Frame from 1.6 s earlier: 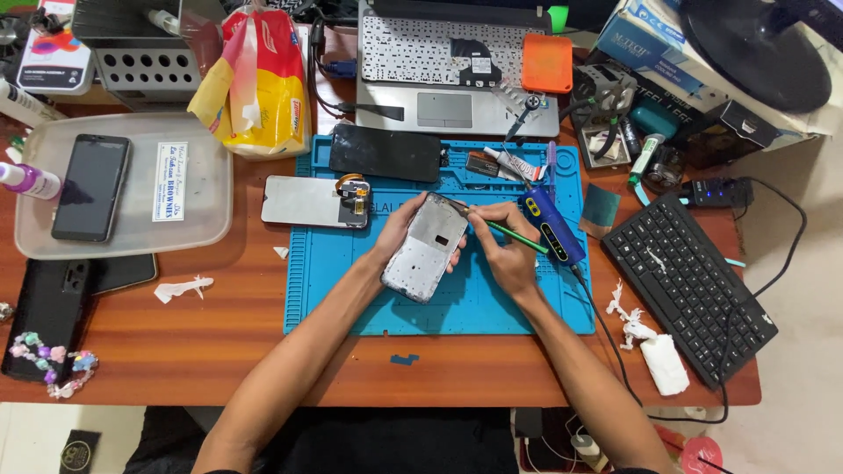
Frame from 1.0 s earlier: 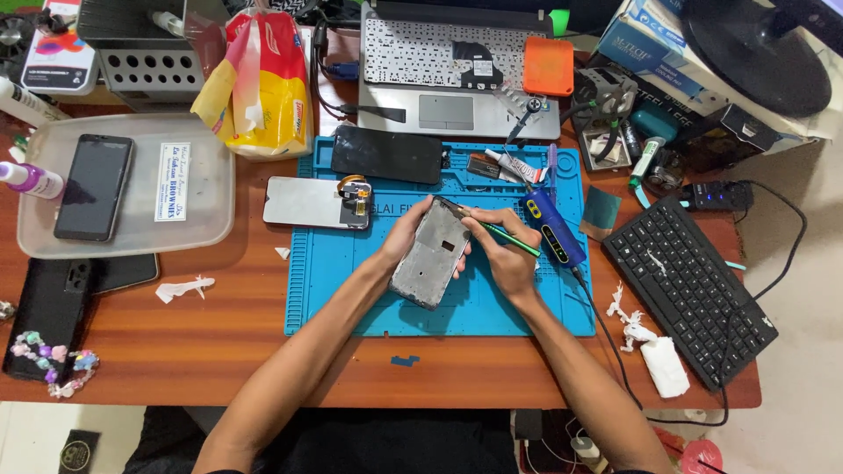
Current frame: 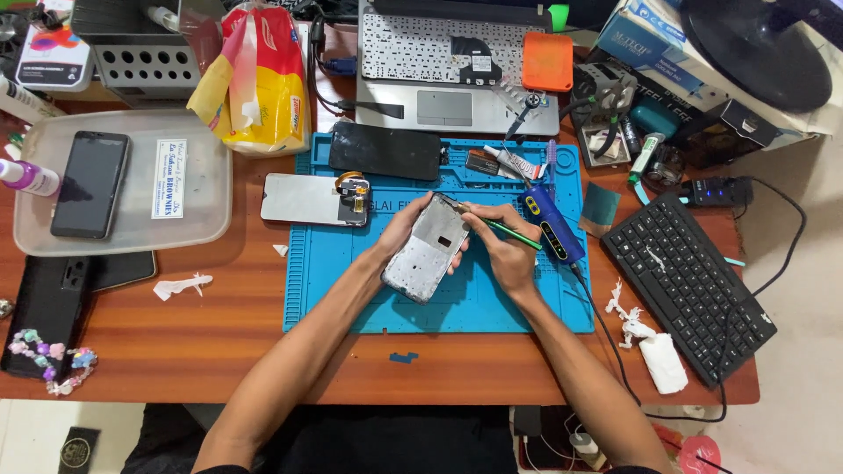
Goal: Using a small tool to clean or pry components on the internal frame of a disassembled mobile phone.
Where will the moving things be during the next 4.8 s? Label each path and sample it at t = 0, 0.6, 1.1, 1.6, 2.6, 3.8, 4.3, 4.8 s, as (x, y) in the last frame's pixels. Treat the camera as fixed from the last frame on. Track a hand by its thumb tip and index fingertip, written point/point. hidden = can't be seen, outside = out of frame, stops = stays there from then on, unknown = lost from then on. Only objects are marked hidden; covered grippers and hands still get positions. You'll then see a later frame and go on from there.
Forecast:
green-handled precision knife: (498, 226) (495, 227) (509, 229) (506, 229) (522, 206) (518, 213) (514, 215) (509, 218)
right hand: (462, 214)/(469, 210) (464, 213)/(469, 206) (478, 210)/(483, 213) (475, 210)/(479, 214) (500, 195)/(496, 192) (484, 203)/(486, 199) (481, 206)/(483, 203) (476, 207)/(478, 204)

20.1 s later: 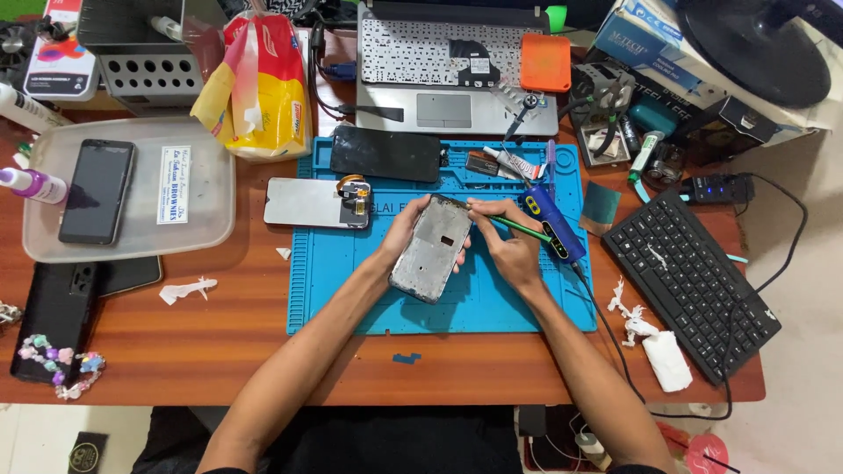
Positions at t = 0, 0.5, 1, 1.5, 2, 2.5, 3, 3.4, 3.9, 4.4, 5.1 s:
left hand: (430, 191)/(468, 231) (432, 194)/(473, 236) (432, 195)/(473, 233) (427, 193)/(470, 225) (423, 193)/(469, 214) (427, 192)/(471, 226) (433, 196)/(474, 235) (434, 194)/(474, 232) (421, 187)/(467, 215) (420, 188)/(467, 216) (418, 192)/(465, 198)
right hand: (471, 209)/(472, 208) (466, 212)/(467, 211) (468, 211)/(469, 210) (478, 208)/(480, 208) (487, 206)/(488, 209) (472, 209)/(474, 208) (469, 210)/(471, 207) (471, 209)/(473, 204) (486, 203)/(488, 202) (480, 206)/(484, 208) (484, 204)/(490, 211)

